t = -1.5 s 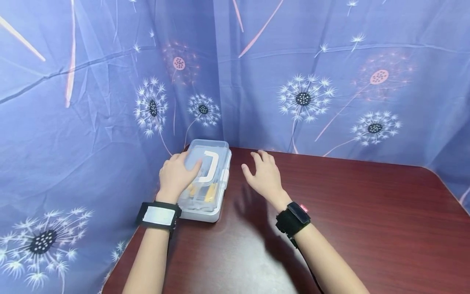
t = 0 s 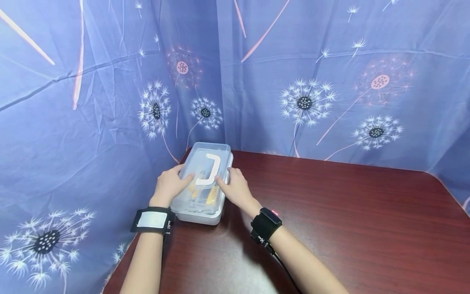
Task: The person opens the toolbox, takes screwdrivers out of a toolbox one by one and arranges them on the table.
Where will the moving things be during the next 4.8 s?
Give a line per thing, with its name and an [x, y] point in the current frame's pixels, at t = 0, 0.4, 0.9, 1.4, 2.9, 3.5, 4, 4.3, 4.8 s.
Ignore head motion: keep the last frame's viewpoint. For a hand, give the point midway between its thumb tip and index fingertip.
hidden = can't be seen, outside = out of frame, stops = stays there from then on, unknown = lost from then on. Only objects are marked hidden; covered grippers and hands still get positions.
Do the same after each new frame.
white plastic toolbox with clear lid: [203, 183] [204, 183] [212, 185] [223, 187] [261, 191] [274, 192] [280, 193] stops
left hand: [191, 169] [192, 169] [200, 170] [212, 172] unknown
right hand: [224, 172] [224, 174] [232, 175] [244, 177] [285, 182] [297, 184] [304, 185] stops

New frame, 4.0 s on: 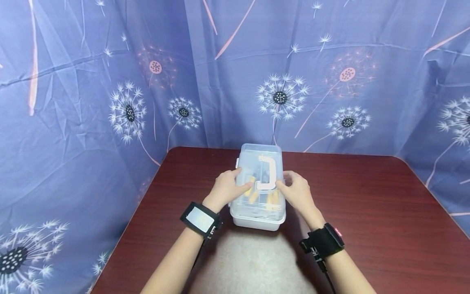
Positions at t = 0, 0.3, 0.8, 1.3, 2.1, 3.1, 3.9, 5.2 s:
left hand: [249, 175] [250, 176] [250, 175] [273, 165] [284, 170] [272, 167] [260, 164] [263, 167]
right hand: [283, 178] [285, 177] [285, 177] [285, 176] [287, 174] [288, 173] [293, 178] [283, 181]

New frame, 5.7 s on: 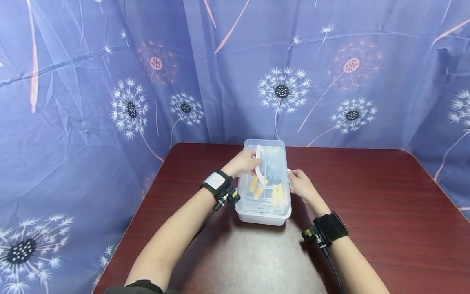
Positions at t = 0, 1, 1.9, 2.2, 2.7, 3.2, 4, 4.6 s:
left hand: [264, 162] [264, 161] [257, 158] [254, 158] [250, 157] [243, 156] [224, 155] [217, 157]
right hand: [292, 172] [303, 184] [294, 188] [292, 175] stops

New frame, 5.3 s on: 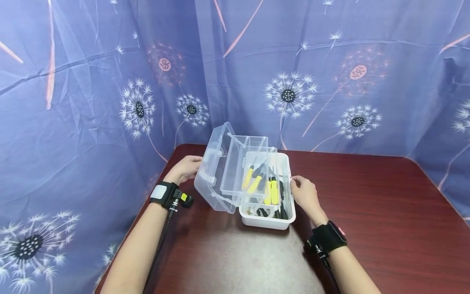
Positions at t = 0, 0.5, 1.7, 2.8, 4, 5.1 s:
left hand: [211, 164] [208, 171] [204, 170] [202, 182] [194, 166] [197, 176]

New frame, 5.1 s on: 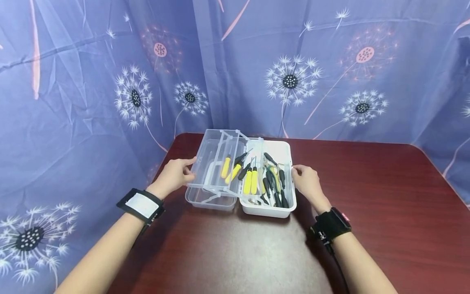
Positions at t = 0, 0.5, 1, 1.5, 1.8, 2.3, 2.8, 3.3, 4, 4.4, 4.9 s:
yellow-handled screwdriver: [254, 178] [254, 178] [254, 178] [254, 178] [254, 178] [252, 181] [253, 180] [253, 177] [255, 167] [257, 165] [265, 162]
right hand: [296, 168] [295, 162] [277, 160] [262, 170] [260, 175] [258, 177] [256, 179] [258, 177] [259, 171] [260, 168] [269, 167]

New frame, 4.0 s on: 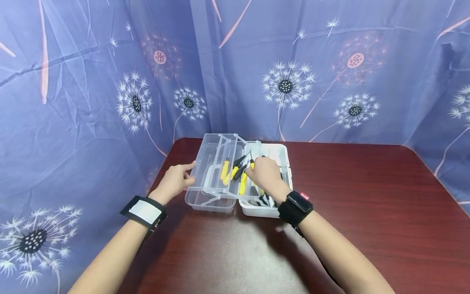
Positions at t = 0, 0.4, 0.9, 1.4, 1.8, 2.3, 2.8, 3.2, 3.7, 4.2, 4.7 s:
yellow-handled screwdriver: [253, 167] [255, 166] [263, 162] [273, 163] [286, 162] [306, 164] [321, 170] [320, 176] [318, 180] [317, 183] [317, 184]
right hand: [258, 172] [258, 169] [267, 167] [276, 167] [290, 167] [310, 169] [326, 176] [323, 181] [324, 186] stops

